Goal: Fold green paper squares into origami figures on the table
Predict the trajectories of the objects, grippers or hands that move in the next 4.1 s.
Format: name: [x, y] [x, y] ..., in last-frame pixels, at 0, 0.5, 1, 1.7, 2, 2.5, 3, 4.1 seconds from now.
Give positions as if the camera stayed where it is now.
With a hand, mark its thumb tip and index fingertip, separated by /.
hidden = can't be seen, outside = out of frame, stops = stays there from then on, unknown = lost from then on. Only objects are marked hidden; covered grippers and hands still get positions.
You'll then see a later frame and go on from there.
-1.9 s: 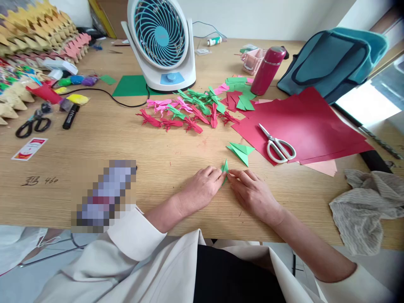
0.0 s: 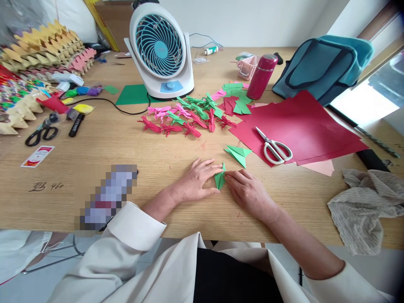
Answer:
left hand: [219, 192]/[225, 172] [219, 180]/[222, 178] [220, 174]/[221, 168] [210, 182]/[222, 177] [211, 187]/[221, 177] [213, 195]/[222, 176] [222, 198]/[222, 179] [220, 201]/[226, 174]

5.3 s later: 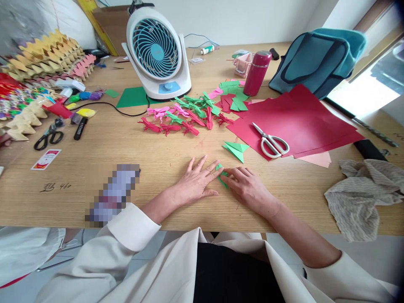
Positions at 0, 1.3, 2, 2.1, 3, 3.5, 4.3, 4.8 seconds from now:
narrow folded green origami piece: [221, 176] [223, 176] [207, 158] [204, 153] [204, 153] [204, 153] [205, 155] [211, 155]
left hand: [218, 194]/[225, 170] [222, 196]/[226, 168] [217, 173]/[214, 155] [223, 179]/[221, 164] [221, 195]/[227, 181] [206, 173]/[215, 171] [199, 155]/[198, 155] [207, 155]/[207, 155]
right hand: [229, 184]/[220, 178] [244, 202]/[233, 192] [238, 176]/[231, 178] [232, 160]/[228, 162] [235, 148]/[231, 148] [214, 145]/[208, 146] [216, 152]/[209, 148] [213, 151]/[214, 150]

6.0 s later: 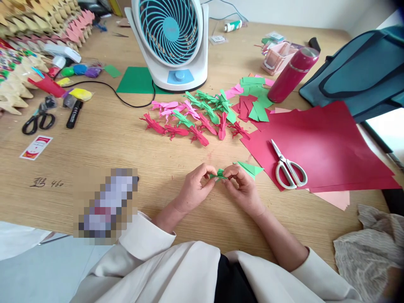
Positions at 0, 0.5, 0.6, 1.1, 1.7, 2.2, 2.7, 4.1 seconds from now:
narrow folded green origami piece: [219, 174] [218, 175] [217, 176] [219, 174] [215, 180] [212, 174] [211, 170] [208, 156]
left hand: [215, 178]/[216, 177] [213, 172]/[217, 176] [216, 174]/[215, 178] [218, 177]/[213, 168] [219, 176]/[217, 178] [209, 172]/[213, 170] [214, 172]/[211, 170] [200, 159]/[204, 152]
right hand: [225, 180]/[224, 180] [227, 177]/[218, 176] [225, 178]/[218, 177] [220, 179]/[220, 175] [224, 181]/[225, 181] [220, 178]/[224, 177] [219, 177]/[222, 173] [218, 189]/[213, 191]

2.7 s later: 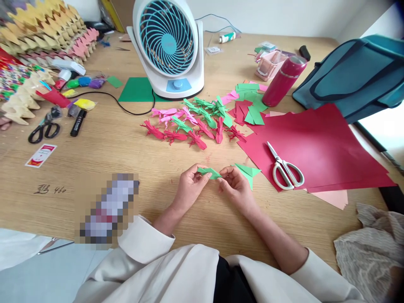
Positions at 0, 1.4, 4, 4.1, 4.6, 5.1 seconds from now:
narrow folded green origami piece: [209, 173] [206, 159] stops
green folded paper triangle: [249, 173] [249, 173] [230, 197] [230, 200] [228, 199] [225, 197]
left hand: [212, 174]/[210, 173] [199, 162]/[202, 156] unknown
right hand: [217, 179]/[220, 175] [217, 191]/[212, 193] [236, 195]/[232, 195] stops

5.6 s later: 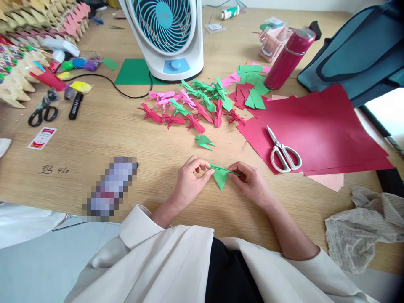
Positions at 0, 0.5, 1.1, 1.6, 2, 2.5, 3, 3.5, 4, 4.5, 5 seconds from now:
green folded paper triangle: [220, 175] [218, 179] [218, 180] [221, 180] [224, 180] [228, 180] [226, 181] [224, 180] [224, 181] [227, 181] [229, 181]
left hand: [211, 170]/[210, 170] [211, 171]/[205, 180] [209, 170]/[203, 183] [216, 177]/[220, 176] [219, 190]/[230, 177] [222, 193]/[228, 179] [224, 200]/[227, 178] [225, 206]/[232, 183] [219, 215]/[232, 192] [229, 207]/[228, 181] [225, 199]/[230, 183]
right hand: [230, 175]/[228, 175] [230, 178]/[224, 173] [221, 195]/[218, 178] [223, 193]/[223, 178] [229, 191]/[232, 195] [237, 196]/[235, 197] [232, 192]/[229, 177] [232, 191]/[230, 176] [232, 193]/[228, 178] [235, 194]/[230, 179] [243, 180]/[245, 176]

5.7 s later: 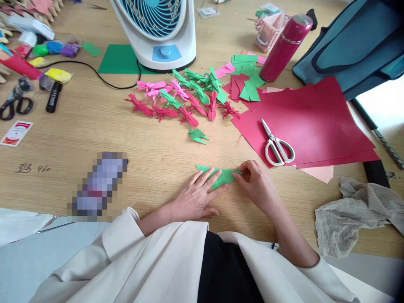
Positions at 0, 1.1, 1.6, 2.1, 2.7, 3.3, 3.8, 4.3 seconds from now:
left hand: [222, 217]/[229, 185] [221, 214]/[223, 181] [208, 181]/[217, 173] [208, 181]/[217, 173] [211, 181]/[216, 174] [209, 182]/[219, 173] stops
right hand: [235, 174]/[239, 173] [231, 176]/[235, 177] [233, 175]/[234, 176] [227, 179]/[227, 177] [228, 185]/[221, 183] [228, 189]/[219, 185] [227, 188]/[217, 184] [230, 189]/[221, 185]

